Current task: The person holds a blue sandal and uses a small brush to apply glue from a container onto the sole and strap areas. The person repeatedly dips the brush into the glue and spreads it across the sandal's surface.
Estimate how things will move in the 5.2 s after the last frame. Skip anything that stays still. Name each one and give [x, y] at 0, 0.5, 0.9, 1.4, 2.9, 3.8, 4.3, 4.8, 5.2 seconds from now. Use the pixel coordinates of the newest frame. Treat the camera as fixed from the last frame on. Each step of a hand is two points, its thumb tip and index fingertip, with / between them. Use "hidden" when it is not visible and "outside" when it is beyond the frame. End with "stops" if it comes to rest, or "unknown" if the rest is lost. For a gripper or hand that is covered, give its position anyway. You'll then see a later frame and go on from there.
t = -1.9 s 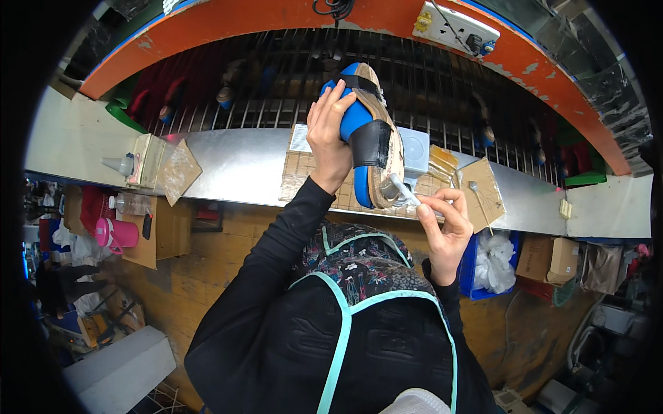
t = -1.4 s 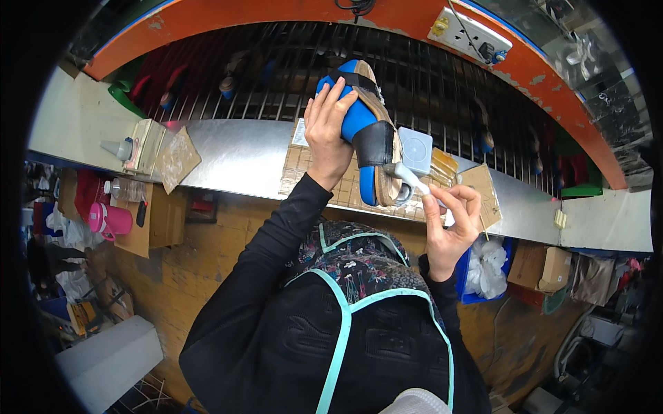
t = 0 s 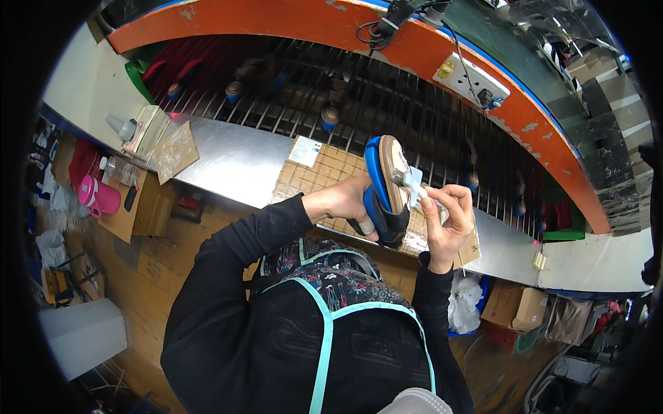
black-strapped sandal on blue last: [386, 189] [398, 214] [399, 226] [332, 192] [362, 198] [359, 194] [355, 192] [352, 195] [346, 187]
small white glue brush: [417, 189] [428, 202] [431, 202] [395, 239] [396, 197] [398, 192] [385, 209] [389, 186] [377, 202]
left hand: [369, 238]/[390, 210] [377, 262]/[396, 241] [375, 269]/[398, 252] [324, 212]/[335, 177] [350, 183]/[365, 186] [351, 163]/[369, 177] [344, 149]/[373, 160] [341, 163]/[360, 170] [338, 156]/[353, 173]
right hand: [421, 198]/[428, 188] [430, 208]/[438, 200] [434, 204]/[438, 193] [400, 248]/[403, 248] [403, 214]/[412, 206] [411, 202]/[417, 191] [392, 220]/[397, 210] [396, 204]/[406, 195] [386, 214]/[393, 204]

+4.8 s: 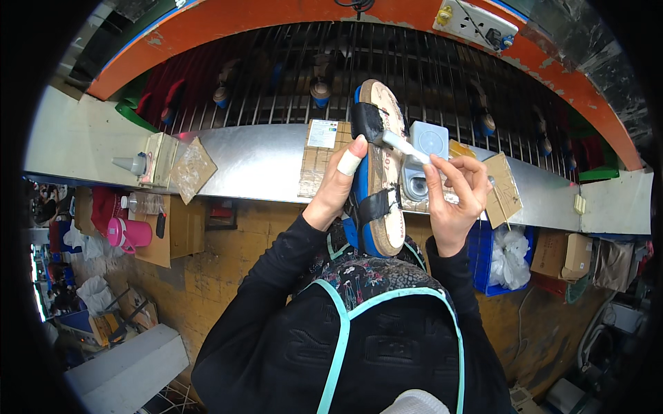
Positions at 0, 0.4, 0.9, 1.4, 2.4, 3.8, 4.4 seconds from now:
black-strapped sandal on blue last: [377, 169] [369, 162] [364, 153] [367, 154] [347, 158] [396, 214] [411, 242]
small white glue brush: [413, 152] [405, 171] [405, 184] [411, 205] [399, 192] [424, 199] [426, 215]
left hand: [357, 138]/[380, 141] [351, 132]/[373, 146] [349, 115]/[371, 122] [354, 112]/[380, 127] [336, 132]/[344, 130] [401, 181]/[432, 212] [403, 249]/[417, 219]
right hand: [426, 169]/[433, 158] [417, 182]/[422, 170] [421, 191]/[422, 179] [425, 205]/[428, 192] [415, 202]/[416, 189] [434, 200]/[434, 186] [447, 213]/[443, 198]

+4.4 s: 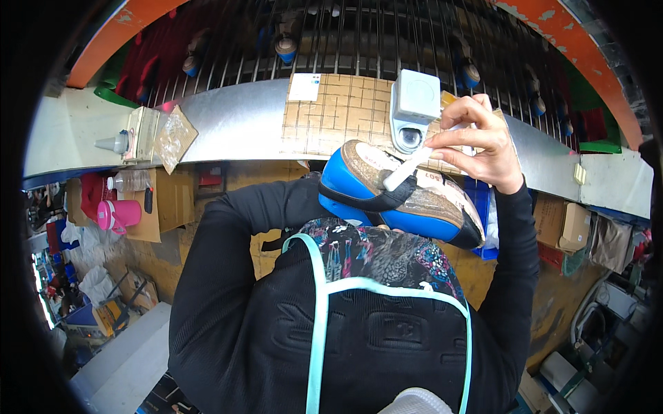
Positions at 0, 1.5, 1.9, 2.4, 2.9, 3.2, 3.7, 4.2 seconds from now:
black-strapped sandal on blue last: [399, 195] [327, 95] [324, 102] [351, 167] [358, 177] [358, 182] [357, 188] [360, 189]
small white glue brush: [413, 162] [366, 90] [404, 77] [387, 125] [382, 144] [382, 153] [389, 167] [399, 175]
left hand: [389, 203]/[405, 170] [310, 77]/[349, 91] [322, 77]/[379, 101] [387, 152]/[403, 211] [393, 159]/[410, 219] [391, 164]/[408, 223] [392, 169]/[408, 228] [392, 170]/[410, 230]
right hand: [438, 161]/[432, 143] [399, 104]/[401, 95] [430, 82]/[430, 72] [410, 117]/[406, 103] [407, 140]/[403, 126] [411, 155]/[408, 140] [416, 175]/[415, 161] [423, 178]/[421, 165]

